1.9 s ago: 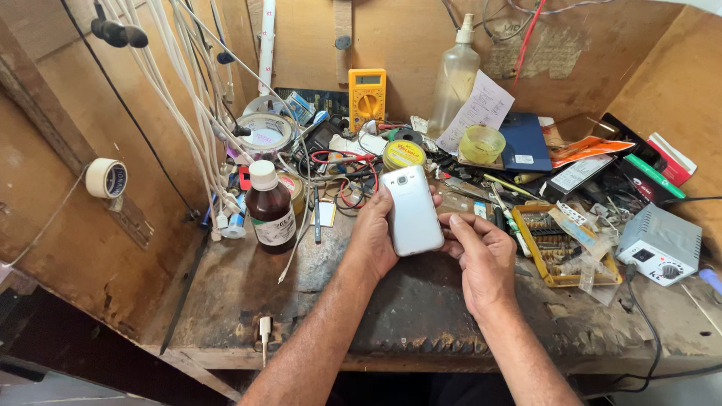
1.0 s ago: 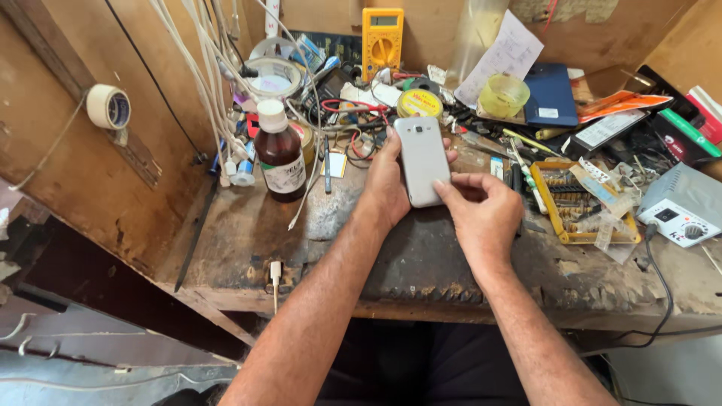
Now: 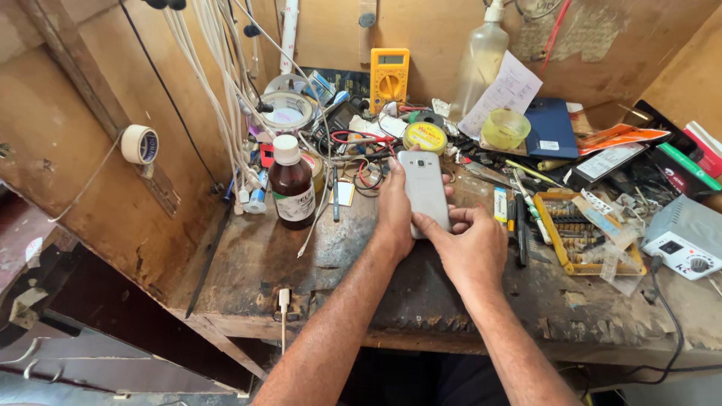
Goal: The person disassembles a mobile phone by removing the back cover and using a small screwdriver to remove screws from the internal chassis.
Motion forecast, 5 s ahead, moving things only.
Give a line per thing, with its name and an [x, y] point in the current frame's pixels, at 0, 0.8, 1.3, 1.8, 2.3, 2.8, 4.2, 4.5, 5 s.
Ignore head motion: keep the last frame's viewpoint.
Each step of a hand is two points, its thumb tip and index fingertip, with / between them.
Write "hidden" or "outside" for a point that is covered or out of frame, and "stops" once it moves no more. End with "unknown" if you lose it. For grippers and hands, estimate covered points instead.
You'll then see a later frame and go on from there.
left hand: [389, 158]/[420, 148] [387, 161]/[419, 149] [390, 159]/[430, 157] [388, 162]/[420, 149] [394, 164]/[425, 158] [396, 164]/[421, 154] [394, 164]/[424, 163] [391, 162]/[421, 162] [417, 163]/[422, 163]
right hand: [417, 220]/[452, 221] [416, 221]/[451, 220] [414, 223]/[452, 224] [436, 222]/[450, 220] [422, 231]/[434, 227] [421, 229]/[437, 182] [444, 223]/[449, 215] [451, 219]/[453, 213] [533, 213]/[534, 209]

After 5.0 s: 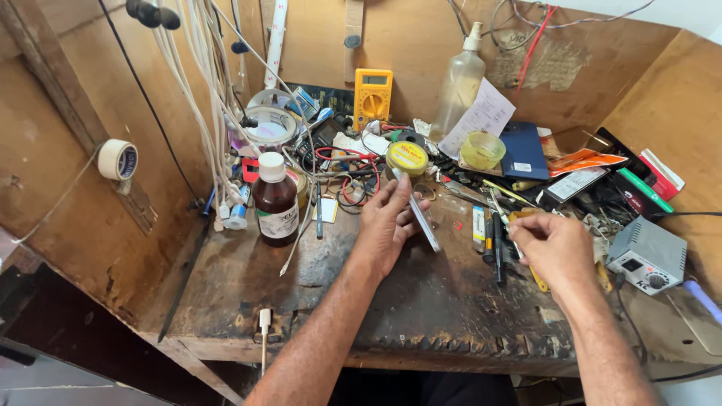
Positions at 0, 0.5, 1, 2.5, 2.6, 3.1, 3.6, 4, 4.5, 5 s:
white smartphone body: [417, 212] [414, 221] [420, 219] [395, 191] stops
silver phone back cover: [419, 212] [414, 221] [420, 219] [395, 191] stops
flat blue, white and yellow pry tool: [478, 226] [478, 226] [479, 221] [456, 202] [451, 206] [449, 210] [451, 213] [455, 208] [451, 209] [446, 212]
left hand: [401, 181]/[406, 180] [407, 188]/[430, 195] [422, 229]/[421, 187] [381, 165]/[380, 165] [382, 164]/[381, 163] [378, 166]/[375, 163] [390, 177]/[394, 172] [388, 173]/[390, 167] stops
right hand: [511, 231]/[512, 227] [515, 210]/[515, 206] [470, 220]/[493, 222] [451, 202]/[445, 202] [448, 210]/[444, 204] [443, 210]/[447, 199] [448, 212]/[450, 210] [452, 209]/[455, 206] [447, 209]/[449, 199] [442, 213]/[446, 202]

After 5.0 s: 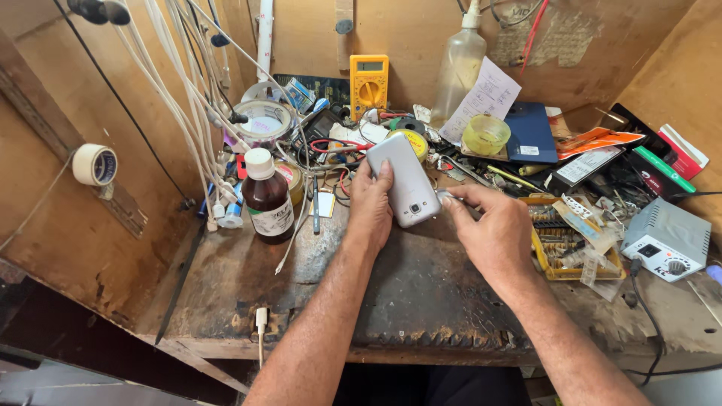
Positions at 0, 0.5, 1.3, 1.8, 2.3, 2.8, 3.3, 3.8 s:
white smartphone body: [404, 182] [407, 182] [403, 180] [404, 181] [403, 180] [410, 183] [419, 183] [488, 161]
silver phone back cover: [404, 182] [406, 182] [400, 179] [401, 178] [399, 177] [401, 182] [389, 180] [406, 190]
flat blue, white and yellow pry tool: [450, 202] [457, 219] [445, 208] [448, 163] [406, 143] [415, 152] [480, 170] [552, 189]
left hand: [387, 162]/[391, 151] [391, 161]/[397, 152] [424, 173]/[391, 151] [425, 177]/[397, 151] [423, 175]/[393, 146] [427, 183]/[401, 148] [399, 168]/[403, 152] [386, 166]/[417, 172]
right hand: [447, 203]/[451, 191] [445, 205]/[444, 198] [441, 204]/[439, 192] [452, 169]/[451, 159] [405, 147]/[408, 135] [419, 153]/[416, 147] [438, 196]/[443, 202] [518, 179]/[525, 187]

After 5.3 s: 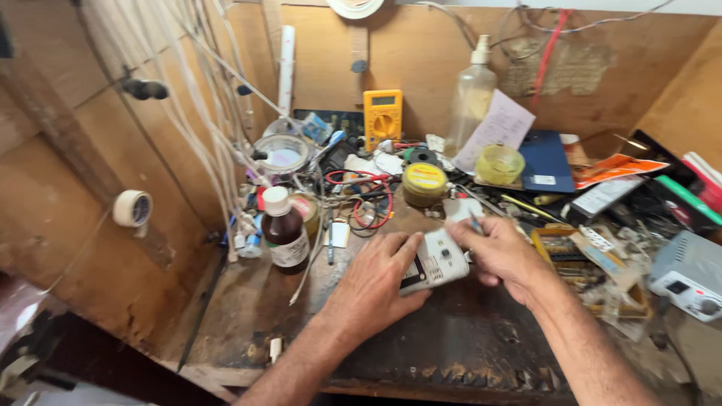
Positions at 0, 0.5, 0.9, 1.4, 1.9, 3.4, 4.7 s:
white smartphone body: [426, 264] [403, 242] [406, 251] [415, 254] [419, 256] stops
flat blue, white and yellow pry tool: [476, 226] [459, 225] [460, 236] [456, 212] [453, 212] [457, 221] [457, 221]
small yellow screwdriver: [527, 206] [527, 206] [527, 206] [527, 206] [527, 206] [519, 206] [488, 201]
left hand: [424, 293]/[418, 231] [427, 261]/[391, 239] [424, 281]/[387, 234] [435, 274]/[396, 237] [435, 273]/[404, 230] [449, 290]/[401, 215] [449, 289]/[401, 216]
right hand: [449, 232]/[452, 249] [455, 231]/[469, 222] [447, 261]/[466, 240] [444, 232]/[470, 220] [454, 243]/[458, 219] [530, 215]/[536, 206] [478, 217]/[495, 204]

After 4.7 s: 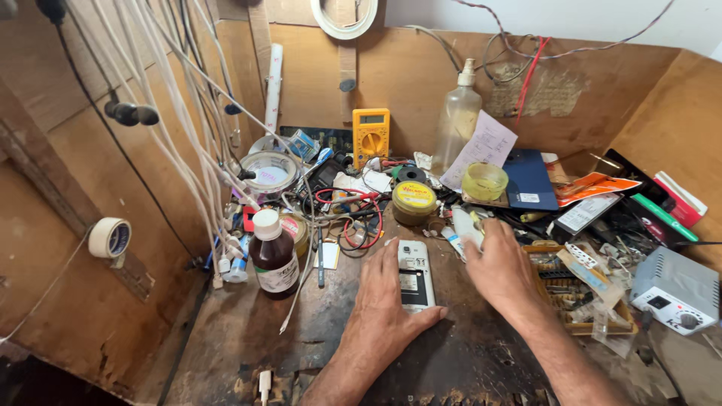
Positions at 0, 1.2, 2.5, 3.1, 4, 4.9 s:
white smartphone body: [413, 277] [408, 278] [407, 278] [404, 280] [405, 285] [420, 297]
small yellow screwdriver: [476, 222] [449, 237] [442, 238] [438, 240] [438, 243] [443, 233]
left hand: [441, 314]/[390, 239] [439, 316]/[398, 253] [436, 311]/[369, 226] [434, 311]/[369, 230] [436, 312]/[376, 234] [436, 250]/[439, 241]
right hand: [465, 237]/[482, 223] [437, 245]/[462, 200] [429, 250]/[452, 203] [429, 251]/[448, 205] [427, 251]/[448, 203] [438, 237]/[449, 204]

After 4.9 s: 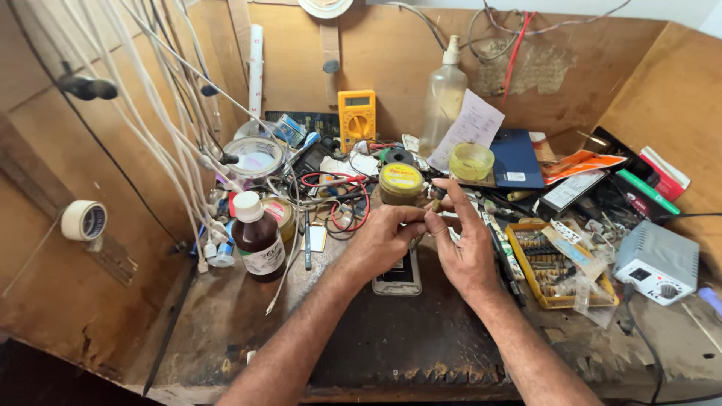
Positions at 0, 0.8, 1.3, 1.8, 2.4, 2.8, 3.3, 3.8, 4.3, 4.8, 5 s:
left hand: [426, 228]/[429, 218] [420, 230]/[422, 225] [415, 229]/[420, 220] [417, 230]/[416, 223] [422, 235]/[420, 225] [423, 236]/[419, 227] [423, 234]/[420, 225] [421, 234]/[420, 225] [421, 238]/[416, 230] [423, 240]/[414, 233] [420, 238]/[420, 226]
right hand: [427, 214]/[438, 180] [415, 222]/[426, 187] [413, 217]/[417, 182] [407, 216]/[418, 183] [414, 215]/[418, 184] [417, 217]/[423, 183] stops

